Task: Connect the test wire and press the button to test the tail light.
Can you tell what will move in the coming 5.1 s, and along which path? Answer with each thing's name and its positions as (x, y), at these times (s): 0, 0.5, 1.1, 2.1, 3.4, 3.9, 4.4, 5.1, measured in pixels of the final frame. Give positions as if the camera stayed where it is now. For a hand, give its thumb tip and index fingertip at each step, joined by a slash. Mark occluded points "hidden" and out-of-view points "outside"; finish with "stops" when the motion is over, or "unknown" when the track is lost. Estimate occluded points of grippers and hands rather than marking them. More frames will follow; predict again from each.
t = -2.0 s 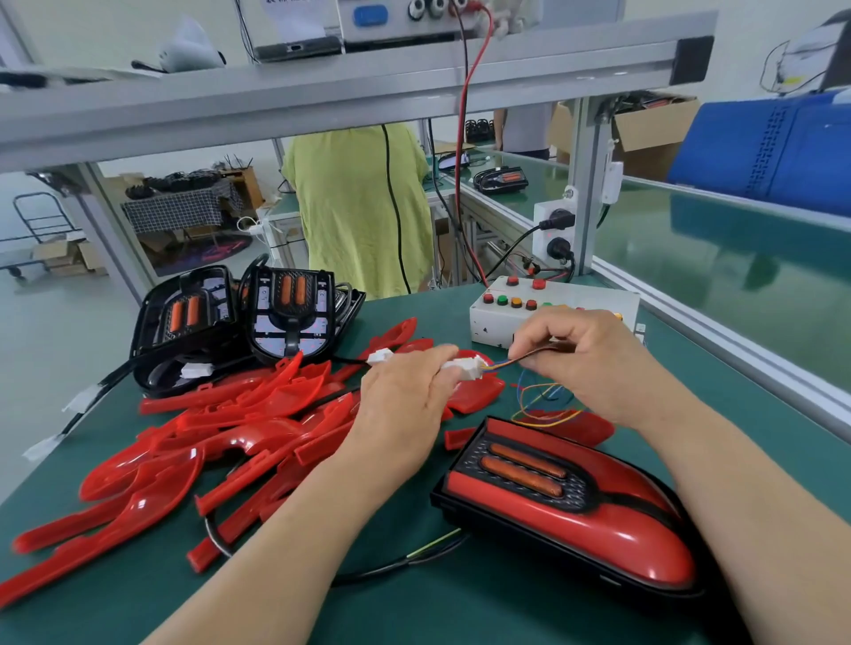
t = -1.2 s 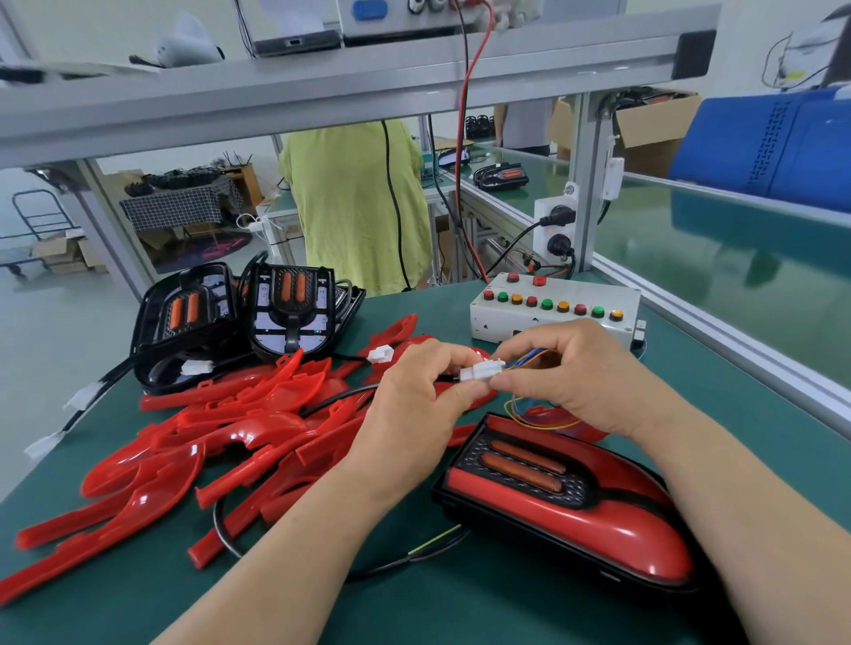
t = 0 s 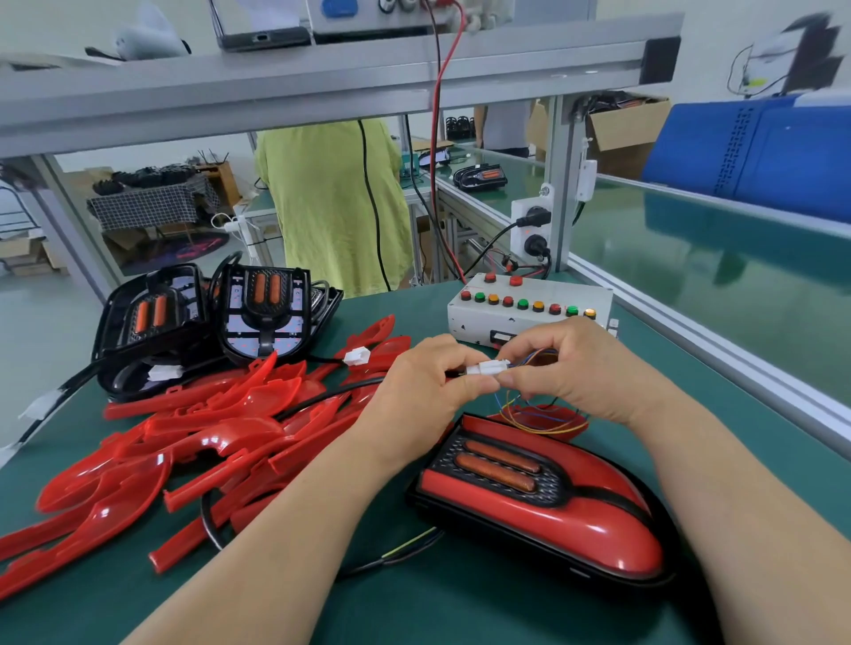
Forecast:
red and black tail light with cable: (545, 499) (545, 499) (545, 499) (450, 351) (575, 253) (542, 268) (530, 272) (498, 293)
multicolored test wires with white connector: (532, 386) (556, 383) (545, 393) (467, 379) stops
left hand: (493, 377)/(498, 368) (454, 372)/(456, 375) (450, 373)/(430, 415) (376, 338)/(404, 347) (383, 313)/(387, 324) (353, 390)/(358, 406) (383, 415)/(367, 413) (206, 303)/(228, 308)
right hand: (492, 378)/(491, 368) (518, 353)/(525, 347) (500, 375)/(516, 373) (543, 331)/(525, 315) (616, 254)/(566, 249) (586, 265)/(528, 263) (573, 271)/(513, 268) (541, 286)/(481, 286)

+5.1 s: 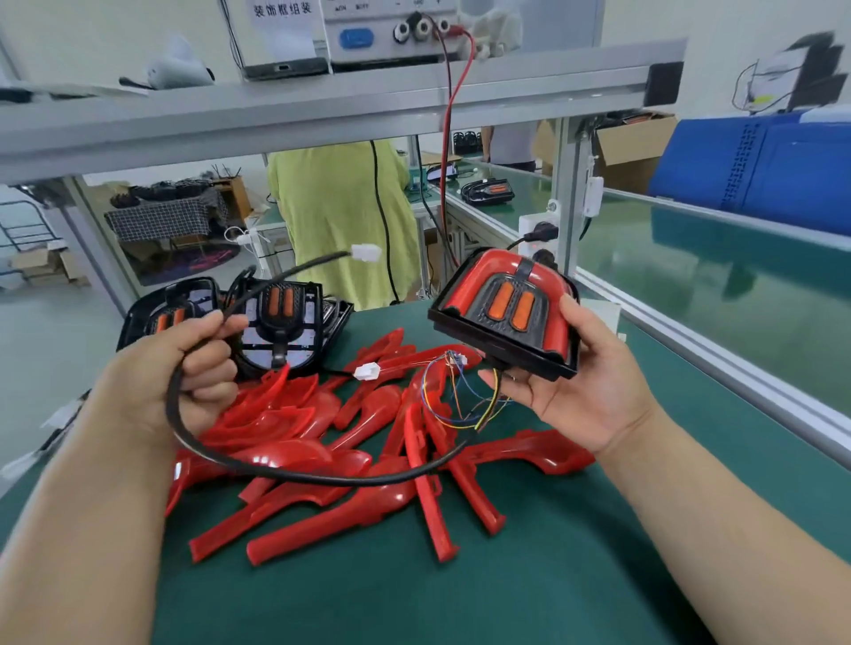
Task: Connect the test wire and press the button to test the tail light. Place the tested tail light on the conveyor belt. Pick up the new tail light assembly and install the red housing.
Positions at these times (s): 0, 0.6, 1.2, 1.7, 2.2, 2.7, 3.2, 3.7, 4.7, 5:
red and black tail light with cable: (508, 310) (470, 298) outside outside outside outside outside outside hidden hidden
left hand: (226, 317)/(247, 322) (425, 354)/(424, 374) (623, 284)/(636, 286) outside outside outside outside (523, 332)/(548, 333) (178, 324)/(200, 352) (183, 331)/(197, 346)
right hand: (550, 302)/(491, 302) (519, 298)/(449, 294) outside/(842, 205) outside outside outside outside (664, 345)/(628, 339) (433, 362)/(406, 348) (428, 365)/(403, 354)

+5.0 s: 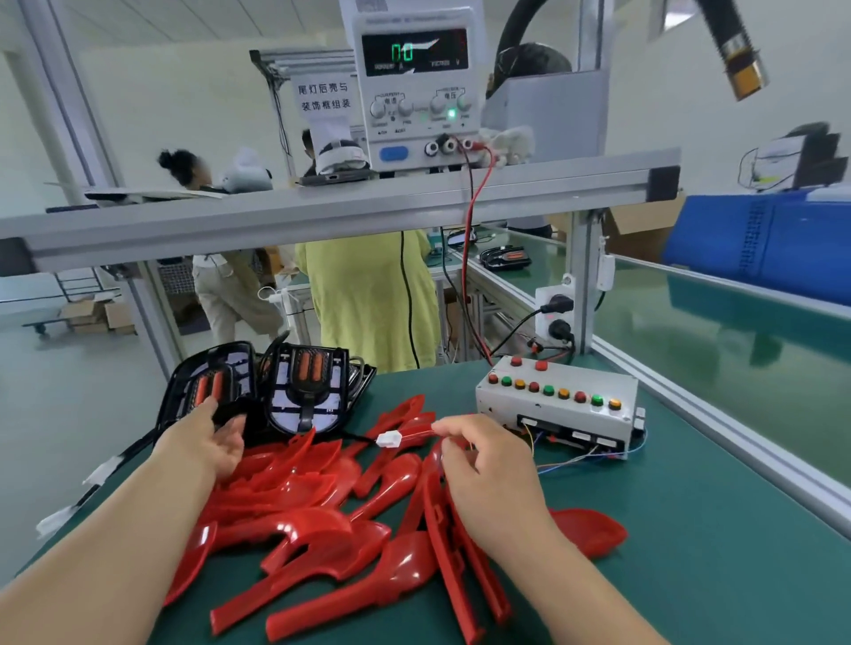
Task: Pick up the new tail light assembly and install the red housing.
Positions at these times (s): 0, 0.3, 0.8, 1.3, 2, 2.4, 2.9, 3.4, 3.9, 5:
black tail light assembly with LED board: (210, 383) (179, 357) (320, 342) (447, 413) (423, 544) (391, 566) (394, 575) (454, 493) (443, 425) (565, 364)
left hand: (221, 394)/(230, 407) (194, 380)/(203, 382) (321, 394)/(341, 392) (444, 479)/(436, 467) (297, 399)/(337, 399) unknown
right hand: (448, 439)/(425, 426) (445, 445)/(422, 432) (417, 432)/(414, 419) (468, 396)/(426, 405) (435, 519)/(394, 506) (413, 552)/(372, 541) (424, 553)/(390, 553) (482, 466)/(426, 467) (467, 412)/(430, 416) (591, 351)/(567, 335)

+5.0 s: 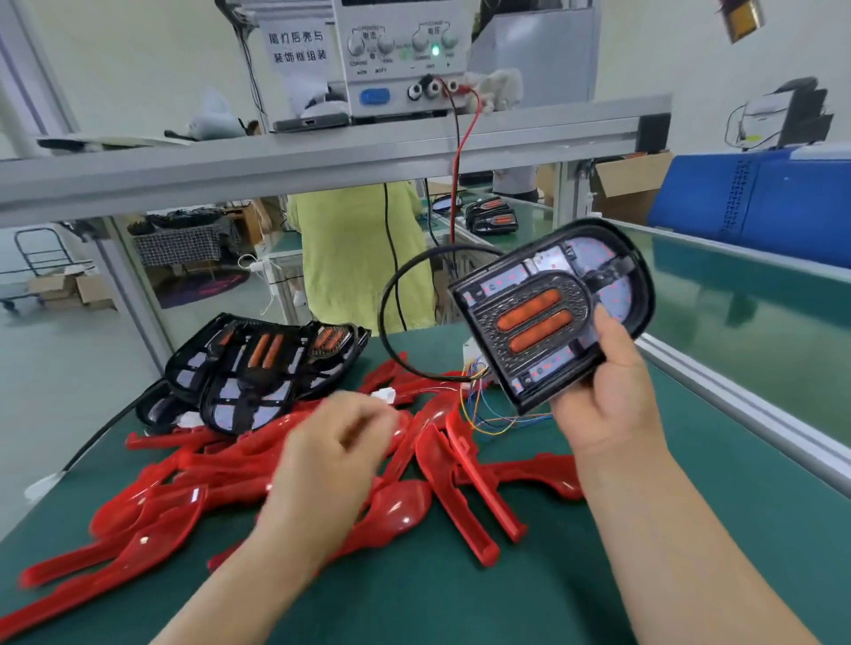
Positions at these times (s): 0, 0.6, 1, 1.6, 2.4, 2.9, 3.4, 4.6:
black tail light assembly with LED board: (552, 313) (484, 352) (487, 358) (414, 390) (387, 446) (399, 430) (397, 416) (407, 413)
red curved plastic housing: (379, 521) (382, 515) (370, 462) (295, 346) (281, 363) (405, 423) (415, 434) (421, 434)
left hand: (389, 420)/(397, 423) (392, 546)/(365, 505) (358, 499)/(355, 466) (329, 355)/(322, 360) (312, 389)/(313, 393) (409, 450)/(402, 401) (408, 464)/(411, 431) (410, 435)/(404, 397)
right hand: (577, 300)/(554, 286) (512, 338)/(494, 327) (535, 333)/(490, 327) (453, 354)/(394, 351) (458, 385)/(425, 400) (459, 381)/(428, 399) (464, 379)/(431, 389) (448, 397)/(440, 378)

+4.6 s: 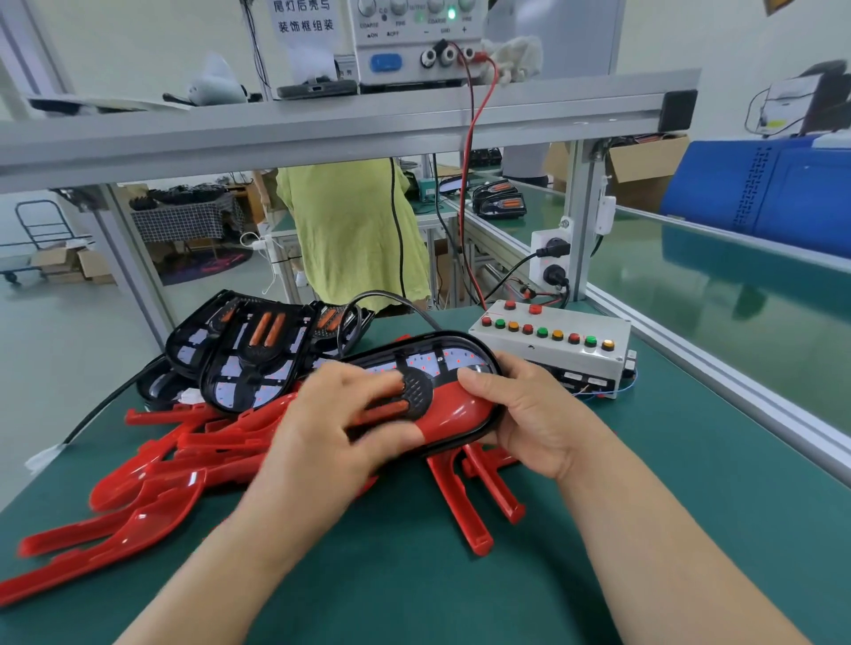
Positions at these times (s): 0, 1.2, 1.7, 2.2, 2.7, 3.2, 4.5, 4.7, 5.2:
black tail light assembly with LED board: (412, 396) (416, 391) (421, 380) (415, 385) (410, 386) (411, 387) (418, 387) stops
red curved plastic housing: (436, 420) (432, 424) (430, 402) (423, 398) (429, 410) (431, 407) (428, 410) (429, 412) (429, 419)
left hand: (416, 419)/(410, 381) (366, 450)/(390, 432) (368, 410)/(354, 376) (383, 421)/(397, 398) (388, 432)/(403, 406) (384, 433)/(399, 407) (353, 402)/(381, 432) (355, 412)/(386, 423) (365, 434)/(390, 435)
right hand: (455, 381)/(446, 362) (466, 379)/(457, 350) (466, 357)/(454, 352) (491, 352)/(448, 361) (486, 352)/(445, 359) (486, 353)/(445, 359) (456, 371)/(454, 356) (459, 372)/(457, 355) (457, 400)/(452, 353)

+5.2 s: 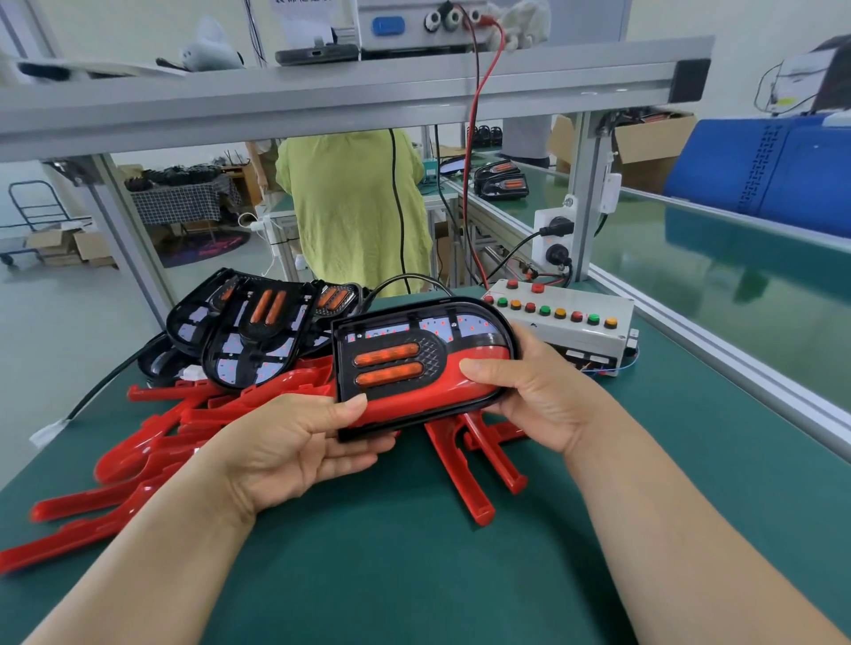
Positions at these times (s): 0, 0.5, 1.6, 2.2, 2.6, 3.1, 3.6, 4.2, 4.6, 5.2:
black tail light assembly with LED board: (423, 363) (424, 354) (447, 373) (444, 388) (445, 391) (437, 394) (423, 411) (427, 411) (423, 410) (419, 411)
red curved plastic housing: (432, 392) (432, 385) (467, 395) (464, 414) (468, 418) (461, 421) (450, 439) (447, 438) (442, 437) (436, 436)
red curved plastic housing: hidden hidden (286, 379) (277, 390) (271, 395) (277, 357) (399, 379) (410, 351) stops
left hand: (368, 407)/(393, 409) (373, 397)/(384, 412) (265, 388)/(274, 389) (244, 408)/(260, 408) (266, 423)/(277, 418) (253, 353)/(280, 358) (364, 352)/(373, 348) (390, 367)/(402, 337) stops
right hand: (460, 373)/(455, 329) (458, 364)/(460, 323) (501, 310)/(478, 321) (501, 334)/(481, 333) (501, 336)/(480, 335) (499, 317)/(468, 330) (480, 324)/(452, 335) (480, 316)/(450, 327) (485, 317)/(451, 336) (461, 322)/(437, 340)

